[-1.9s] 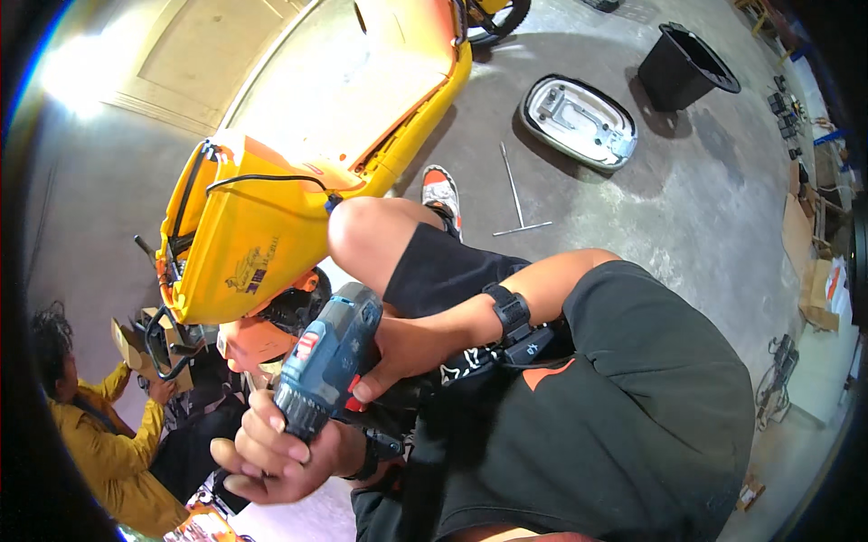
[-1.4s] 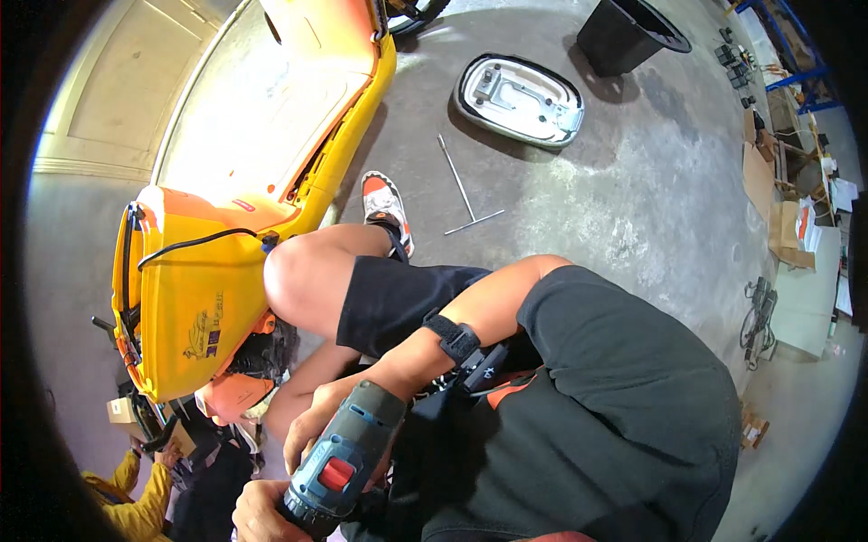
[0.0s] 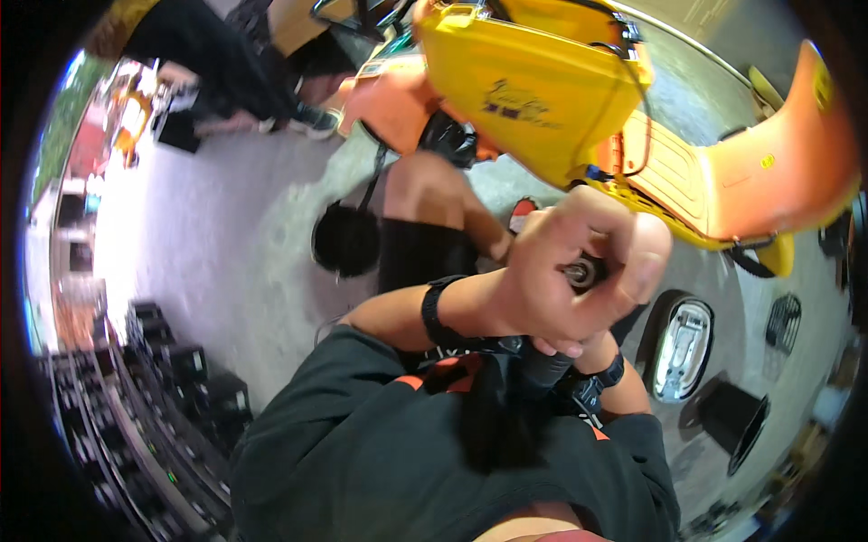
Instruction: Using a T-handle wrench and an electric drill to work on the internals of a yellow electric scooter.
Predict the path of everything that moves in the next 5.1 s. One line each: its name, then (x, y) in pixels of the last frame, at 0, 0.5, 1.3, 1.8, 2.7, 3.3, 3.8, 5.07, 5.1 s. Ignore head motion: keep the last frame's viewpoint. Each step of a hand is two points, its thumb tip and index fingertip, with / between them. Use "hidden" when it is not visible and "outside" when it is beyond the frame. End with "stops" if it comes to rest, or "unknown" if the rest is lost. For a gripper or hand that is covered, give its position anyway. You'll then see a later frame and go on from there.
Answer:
blue and black cordless drill: (570, 298) (582, 336) (614, 229) (690, 248) (683, 236) (698, 259) (698, 268) (691, 252) (692, 252)
small red and yellow packet: hidden hidden hidden hidden hidden (103, 129) (466, 262) hidden hidden
left hand: (641, 271)/(619, 248) (558, 338)/(545, 313) (353, 188)/(371, 194) (372, 251)/(368, 248) (131, 117)/(146, 106) (97, 125)/(106, 111) (472, 265)/(476, 265) (349, 374)/(351, 376) (349, 376)/(351, 377)
right hand: (596, 312)/(568, 323) (601, 339)/(568, 335) (617, 263)/(593, 232) (675, 266)/(671, 240) (672, 250)/(666, 226) (684, 277)/(671, 244) (689, 282)/(671, 249) (694, 275)/(663, 239) (696, 277)/(665, 238)

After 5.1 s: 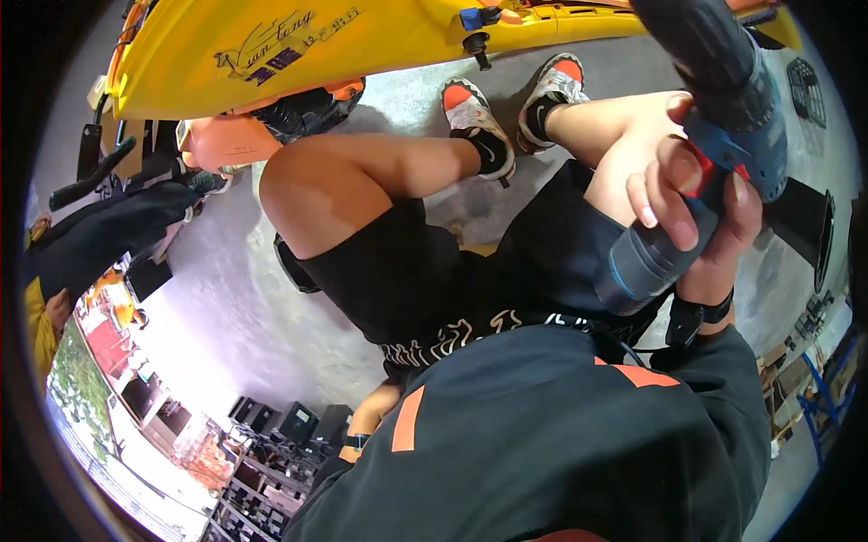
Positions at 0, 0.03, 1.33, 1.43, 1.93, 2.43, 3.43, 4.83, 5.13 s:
blue and black cordless drill: (726, 115) (729, 115) (531, 94) (515, 70) (708, 47) (640, 128) (701, 451) (808, 425) (769, 477)
left hand: (397, 373)/(402, 369) (398, 373)/(403, 370) (368, 276)/(369, 272) (357, 259)/(358, 256) (284, 189)/(285, 190) (195, 182)/(212, 178) (224, 404)/(237, 395) (197, 135)/(182, 80) (250, 150)/(227, 82)
right hand: (749, 175)/(656, 91) (755, 179)/(658, 91) (525, 175)/(504, 133) (522, 132)/(492, 91) (740, 58)/(700, 53) (647, 104)/(597, 91) (719, 446)/(701, 452) (798, 429)/(787, 438) (744, 496)/(731, 499)

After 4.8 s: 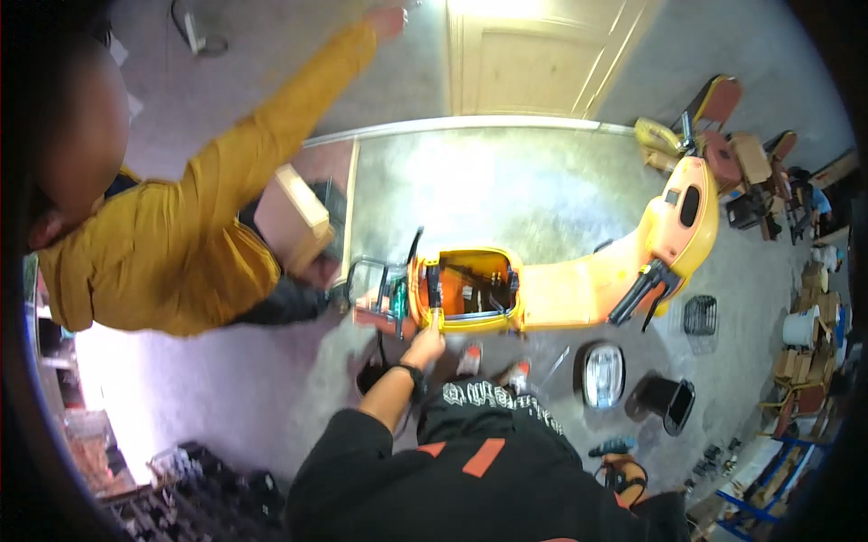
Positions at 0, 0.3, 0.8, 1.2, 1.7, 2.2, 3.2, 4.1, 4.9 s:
blue and black cordless drill: (613, 447) (606, 472) (560, 529) (572, 514) (575, 516) (600, 509) (702, 442) (660, 434) (592, 450)
left hand: (440, 334)/(434, 307) (438, 341)/(433, 309) (422, 343)/(425, 310) (421, 308)/(426, 331) (423, 422)/(430, 419) (484, 439)/(491, 433) (671, 406)/(663, 401) (662, 440)/(656, 435) (603, 448)/(604, 450)
right hand: (606, 447)/(604, 453) (594, 479)/(590, 484) (548, 531)/(543, 535) (558, 516)/(552, 518) (565, 519)/(563, 521) (591, 514)/(587, 517) (697, 449)/(696, 442) (662, 451)/(671, 429) (608, 402)/(605, 405)

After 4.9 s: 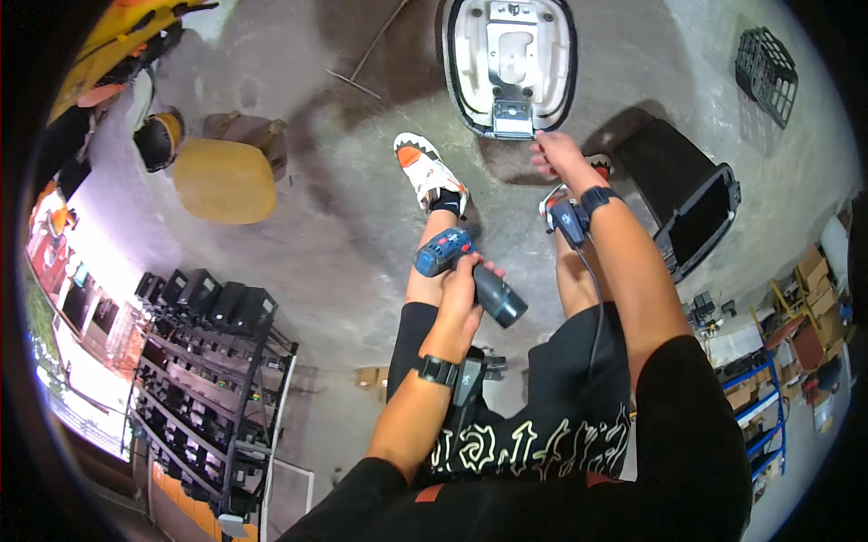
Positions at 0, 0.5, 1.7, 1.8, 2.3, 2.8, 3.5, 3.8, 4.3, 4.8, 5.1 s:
blue and black cordless drill: (446, 252) (452, 245) (474, 229) (460, 224) (372, 267) (363, 364) (291, 341) (292, 332) (226, 393) (144, 489) (124, 470)
left hand: (475, 255)/(481, 257) (480, 254)/(484, 255) (481, 225)/(497, 220) (458, 215)/(476, 211) (361, 261)/(371, 252) (361, 351)/(365, 351) (284, 333)/(290, 330) (290, 328)/(294, 328) (217, 386)/(221, 376) (132, 474)/(122, 477) (114, 464)/(101, 454)
right hand: (534, 131)/(531, 138) (534, 126)/(532, 134) (507, 101)/(511, 91) (428, 71)/(432, 60) (219, 156)/(226, 100) (217, 200)/(214, 189) (313, 153)/(327, 146) (313, 174)/(317, 182) (138, 328)/(139, 317) unknown

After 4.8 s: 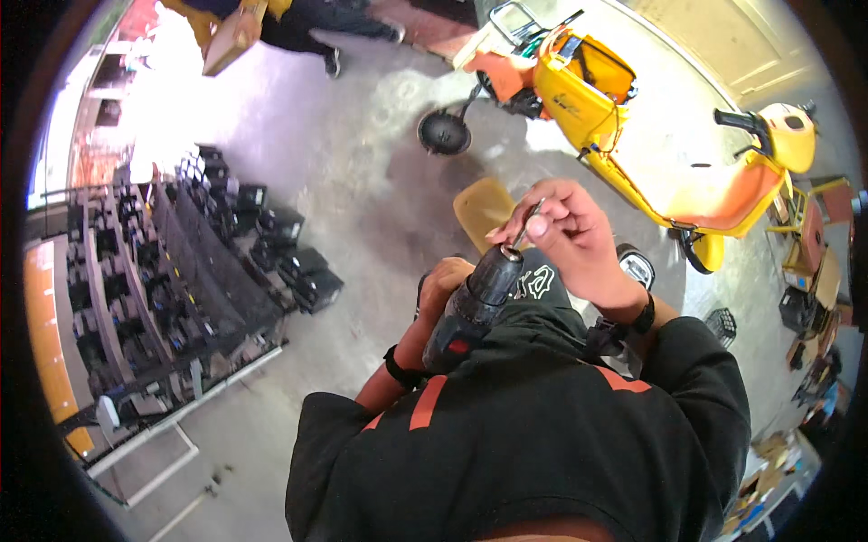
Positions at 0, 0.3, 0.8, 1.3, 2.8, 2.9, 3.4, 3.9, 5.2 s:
blue and black cordless drill: (471, 314) (451, 277) (377, 213) (528, 140) outside outside outside outside (634, 31)
metal screwdriver bit: (528, 222) (524, 219) (403, 146) (588, 28) hidden hidden hidden outside hidden
left hand: (486, 294)/(475, 280) (472, 264)/(467, 240) (415, 209)/(391, 176) (505, 143)/(502, 68) outside outside outside outside outside
right hand: (532, 226)/(523, 200) (531, 230)/(522, 211) (386, 165)/(414, 139) (447, 226)/(504, 120) outside outside outside (626, 2)/outside (619, 43)/(623, 16)

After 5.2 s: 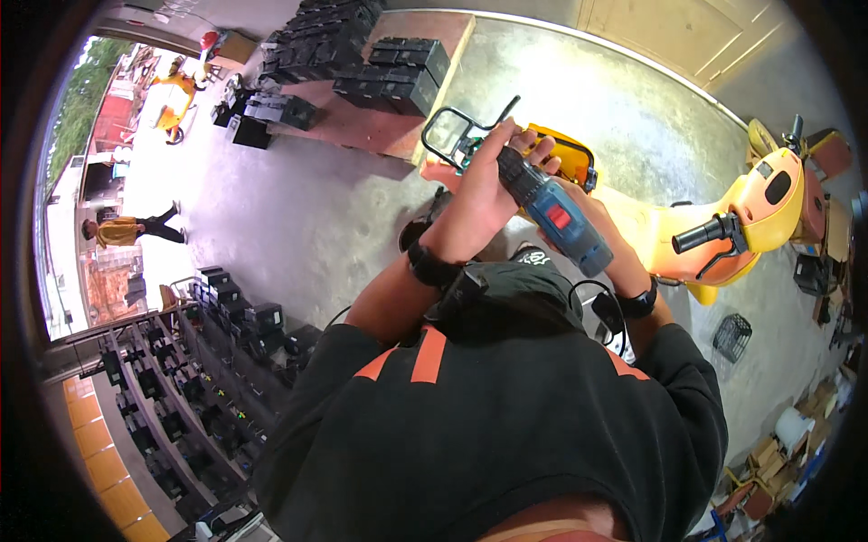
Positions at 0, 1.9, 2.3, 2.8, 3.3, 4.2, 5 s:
blue and black cordless drill: (559, 217) (541, 197) (518, 205) (519, 196) (515, 193) (524, 190) (508, 201)
left hand: (509, 125)/(513, 138) (515, 183)/(532, 188) (505, 182)/(516, 189) (505, 176)/(521, 185) (494, 181)/(518, 187) (507, 203)/(507, 194) (498, 183)/(503, 180)
right hand: (544, 234)/(547, 184) (530, 212)/(533, 196) (517, 218)/(519, 190) (514, 214)/(519, 192) (508, 204)/(518, 193) (519, 210)/(524, 196) (507, 214)/(514, 199)

